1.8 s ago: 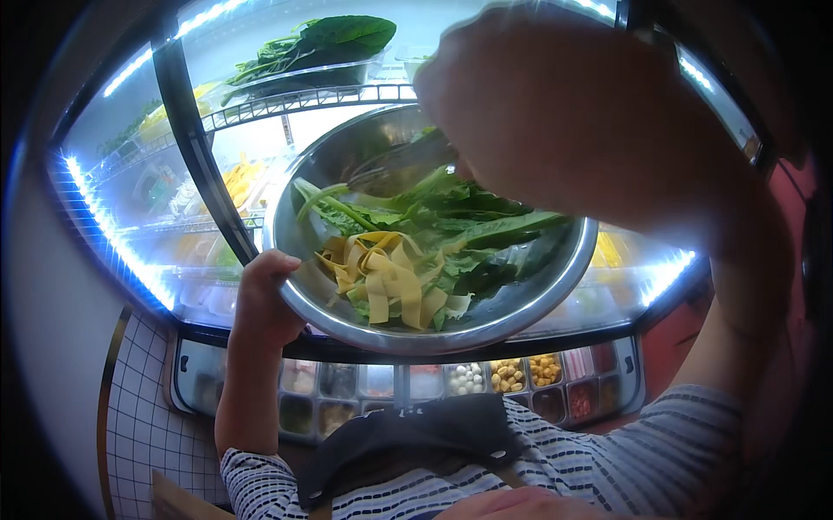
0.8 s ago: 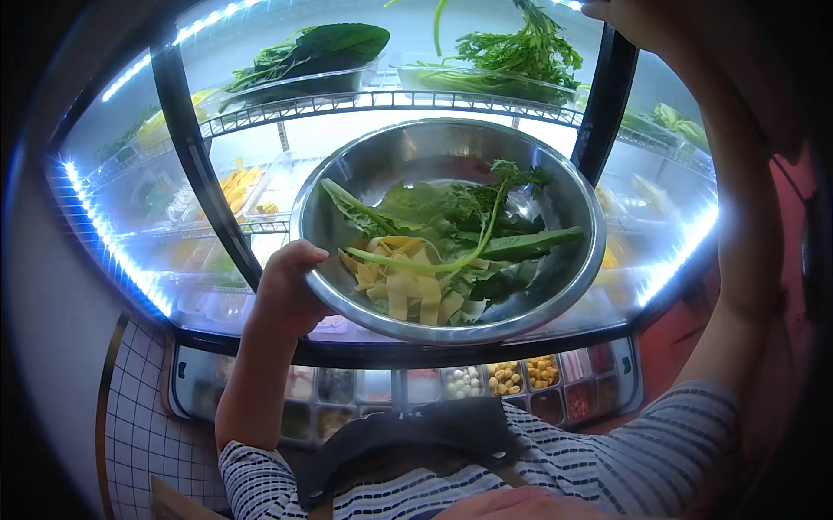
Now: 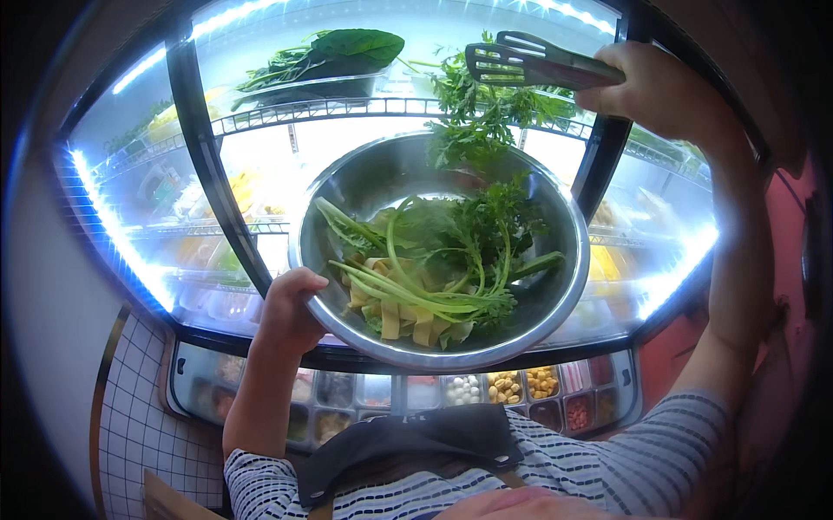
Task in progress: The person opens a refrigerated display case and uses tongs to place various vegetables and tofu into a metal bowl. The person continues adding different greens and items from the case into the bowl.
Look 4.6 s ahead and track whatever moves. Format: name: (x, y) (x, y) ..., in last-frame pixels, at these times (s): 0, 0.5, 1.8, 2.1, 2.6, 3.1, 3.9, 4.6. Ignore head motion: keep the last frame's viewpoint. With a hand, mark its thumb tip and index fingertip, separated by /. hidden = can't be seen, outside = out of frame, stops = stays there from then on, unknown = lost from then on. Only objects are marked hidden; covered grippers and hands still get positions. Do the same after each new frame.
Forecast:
large steel bowl: (440, 250) (445, 250) (437, 264) (413, 304) (393, 338) (384, 342) (407, 355) (394, 352)
metal tongs: (547, 65) (545, 64) (530, 231) (554, 323) (430, 257) (377, 285) (411, 311) (403, 303)
bunch of long-stemmed feathery greens: (466, 253) (471, 255) (454, 273) (436, 314) (414, 345) (397, 362) (425, 361) (409, 352)
bunch of long-stemmed feathery greens: (482, 110) (488, 106) (458, 223) (457, 308) (448, 335) (421, 330) (465, 294) (476, 295)
left hand: (321, 282)/(345, 262) (325, 277)/(348, 267) (319, 288)/(348, 279) (306, 336)/(327, 330) (300, 368)/(323, 357) (317, 393)/(334, 364) (345, 399)/(355, 385) (336, 391)/(348, 377)
right hand: (587, 102)/(607, 86) (543, 60)/(570, 71) (587, 243)/(578, 203) (612, 349)/(580, 283) (466, 271)/(457, 229) (403, 330)/(399, 317) (421, 276)/(427, 283) (395, 287)/(400, 281)

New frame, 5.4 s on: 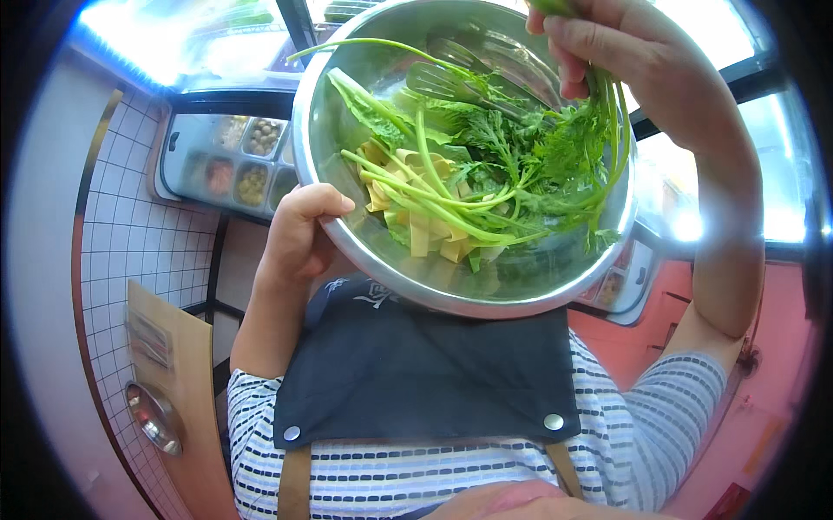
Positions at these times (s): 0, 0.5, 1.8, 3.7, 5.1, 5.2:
large steel bowl: (465, 156) (455, 153) (454, 145) (444, 151) (435, 153) (438, 153)
metal tongs: (495, 88) (471, 75) (488, 105) (489, 107) (472, 107) (467, 109)
bunch of long-stemmed feathery greens: (488, 175) (442, 163) (453, 174) (445, 171) (434, 173) (435, 173)
bunch of long-stemmed feathery greens: (599, 123) (485, 108) hidden hidden hidden hidden
left hand: (343, 195)/(365, 182) (341, 187)/(362, 173) (327, 199)/(342, 187) (321, 214)/(346, 185) stops
right hand: (540, 29)/(536, 44) (464, 159)/(460, 124) unknown

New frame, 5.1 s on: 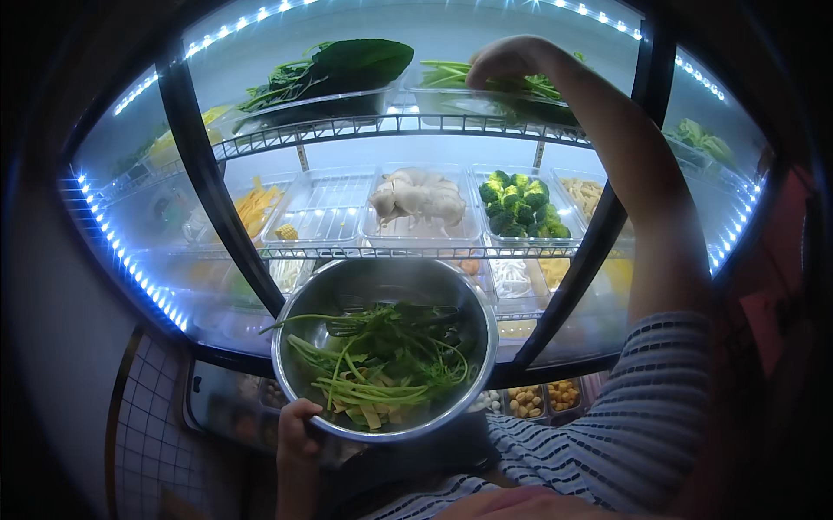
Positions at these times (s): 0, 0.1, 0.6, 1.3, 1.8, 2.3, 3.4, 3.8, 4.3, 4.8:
large steel bowl: (384, 350) (386, 349) (382, 350) (366, 364) (344, 362) (399, 301) (414, 224) (411, 231) (410, 237) (417, 239)
metal tongs: (397, 309) (394, 312) (393, 315) (371, 309) (424, 290) (457, 67) (483, 166) (473, 65) (466, 132) (453, 54)
bunch of long-stemmed feathery greens: (388, 364) (389, 364) (390, 372) (383, 375) (361, 375) (413, 309) (394, 259) (393, 270) (394, 272) (399, 279)
bunch of long-stemmed feathery greens: (501, 78) (491, 84) (537, 137) stops
bunch of dark spinach: (341, 65) (341, 65) (341, 65) (341, 65) (341, 65) (341, 65) (421, 217) (440, 222) (438, 227) (446, 238)
left hand: (315, 407)/(328, 388) (315, 405)/(327, 389) (317, 407)/(325, 396) (309, 425)/(319, 413) (290, 421)/(298, 407) (303, 355)/(323, 338) (340, 247)/(361, 240) (330, 257)/(356, 247) (336, 265)/(358, 253) (334, 275)/(357, 260)
right hand: (471, 89)/(475, 87) (469, 95)/(471, 86) (455, 90)/(445, 78) (413, 311)/(400, 297) (472, 293)/(458, 264) (492, 81)/(493, 57) (540, 154)/(530, 127) (502, 67)/(490, 40) (523, 118)/(518, 107) (469, 55)/(478, 48)

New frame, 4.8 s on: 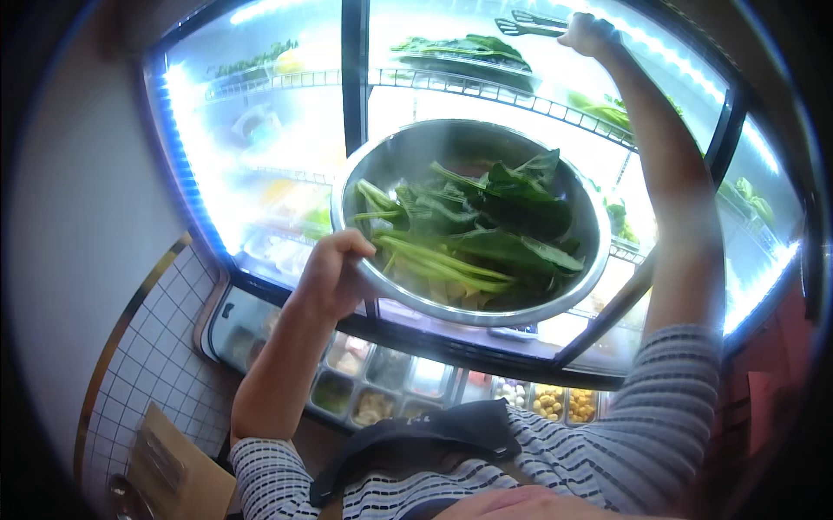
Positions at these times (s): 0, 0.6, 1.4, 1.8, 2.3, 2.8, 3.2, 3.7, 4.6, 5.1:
large steel bowl: (471, 222) (484, 218) (491, 203) (493, 209) (491, 224) (484, 256) (486, 259) (442, 360) (405, 404) (405, 404)
metal tongs: (544, 26) (521, 43) (597, 183) (595, 258) (575, 54) (608, 67) (601, 115) (576, 209) (508, 288) (500, 378)
bunch of long-stemmed feathery greens: (439, 264) (457, 264) (466, 244) (465, 250) (463, 263) (459, 287) (458, 299) (416, 398) (402, 441) (407, 435)
bunch of dark spinach: (501, 227) (511, 222) (512, 209) (523, 207) (523, 227) (510, 247) (508, 245) (472, 347) (453, 381) (447, 369)
bunch of broad spinach leaves: (471, 52) (489, 47) (510, 112) (500, 150) (484, 158) (496, 216) (559, 252) (525, 280) (446, 322) (429, 315)
left hand: (363, 243)/(394, 230) (376, 245)/(400, 235) (399, 224)/(417, 216) (399, 232)/(424, 219) (395, 246)/(416, 238) (395, 272)/(406, 267) (390, 282)/(411, 269) (355, 400)/(367, 391) (382, 475)/(381, 432) (380, 471)/(375, 434)
right hand: (563, 32)/(572, 26) (540, 40)/(544, 32) (652, 217)/(655, 193) (664, 283)/(653, 242) (623, 69)/(609, 36) (651, 74)/(640, 39) (664, 117)/(665, 83) (552, 279)/(559, 245) (577, 296)/(559, 275) (561, 382)/(551, 358)

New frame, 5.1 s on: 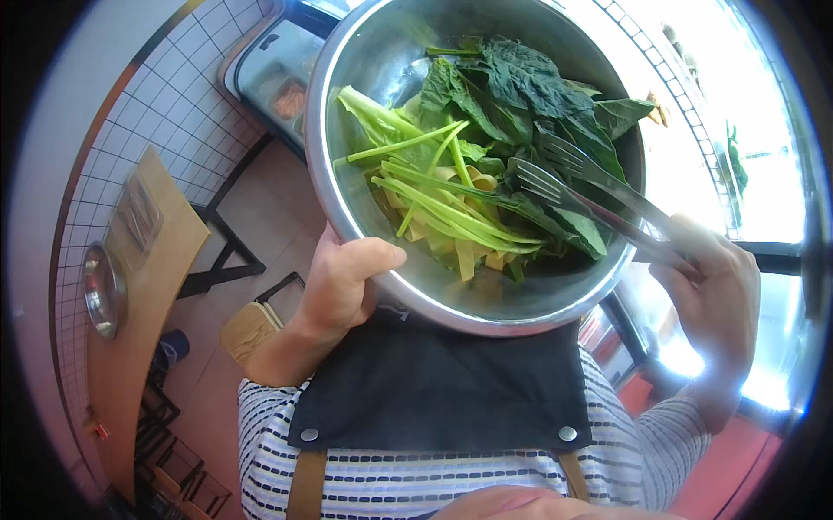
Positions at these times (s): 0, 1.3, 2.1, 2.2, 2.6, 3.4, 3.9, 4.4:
large steel bowl: (476, 162) (505, 141) (497, 149) (493, 149) (484, 144) (500, 143) (508, 141) (503, 135)
metal tongs: (605, 205) (768, 182) (663, 125) (636, 129) (565, 86) hidden hidden hidden
bunch of long-stemmed feathery greens: (456, 211) (445, 175) (445, 188) (444, 190) (440, 193) (446, 178) (444, 180) (446, 173)
bunch of dark spinach: (534, 156) (552, 170) (540, 193) (537, 196) (530, 196) (550, 166) (551, 160) (545, 152)
bunch of broad spinach leaves: (534, 88) (691, 125) (568, 99) (544, 109) (525, 117) (701, 59) hidden hidden
left hand: (391, 252)/(406, 192) (385, 200)/(405, 172) (389, 193)/(386, 189) (394, 199)/(408, 175) (413, 231)/(403, 154) (399, 191)/(411, 179) stops
right hand: (670, 265)/(676, 228) (790, 270)/(781, 273) (714, 206)/(710, 193) (683, 181)/(681, 165) (600, 130)/(615, 125) unknown

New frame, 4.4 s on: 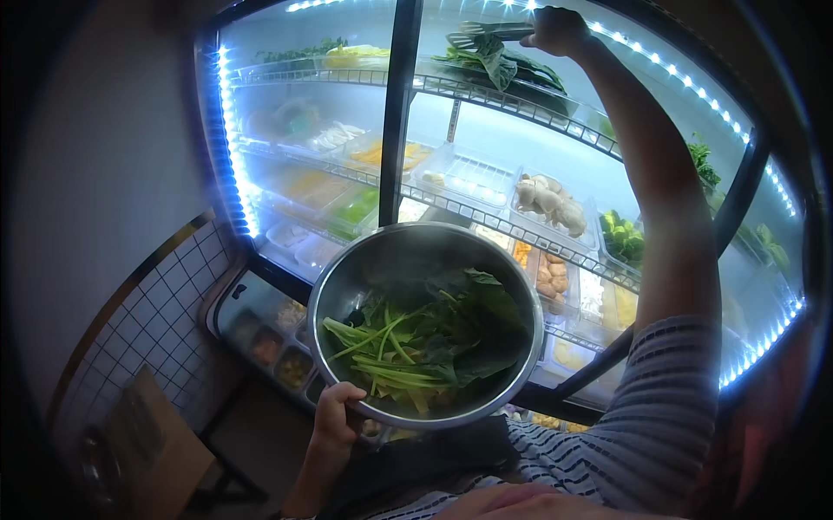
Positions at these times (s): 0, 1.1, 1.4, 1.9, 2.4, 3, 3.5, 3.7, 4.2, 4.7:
large steel bowl: (426, 325) (419, 327) (364, 351) (308, 369) (396, 345) (459, 336) (447, 339) (440, 347) (403, 358) (401, 360)
metal tongs: (505, 31) (564, 53) (356, 207) (366, 234) (560, 239) (550, 223) (576, 236) (565, 235) (547, 295) (505, 259)
bunch of long-stemmed feathery greens: (391, 368) (391, 369) (336, 384) (297, 398) (362, 370) (423, 357) (415, 363) (400, 368) (370, 385) (378, 391)
bunch of dark spinach: (462, 325) (458, 328) (390, 341) (327, 353) (425, 342) (490, 336) (476, 340) (474, 351) (433, 359) (431, 357)
bunch of broad spinach leaves: (495, 62) (527, 92) (527, 92) (527, 92) hidden hidden hidden hidden hidden hidden
pale oyster mushroom: hidden hidden hidden hidden hidden (530, 216) (433, 342) (427, 345) (389, 360) (390, 364)
black-framed sliding glass door: (310, 136) (310, 136) (358, 136) (368, 151) (315, 203) stops
left hand: (356, 388)/(364, 376) (353, 388)/(353, 388) (326, 423)/(317, 414) (277, 429)/(286, 426) (333, 388)/(344, 381) (383, 362)/(394, 352) (377, 366)/(390, 356) (359, 367)/(373, 358) (331, 392)/(348, 378) (349, 402)/(350, 401)
right hand: (533, 40)/(537, 19) (603, 87)/(609, 60) (403, 190)/(403, 176) (403, 219)/(400, 209) (562, 270)/(573, 275) (558, 240)/(574, 241) (588, 256)/(615, 256) (581, 264)/(598, 265) (558, 315)/(570, 318) (494, 269)/(515, 265)

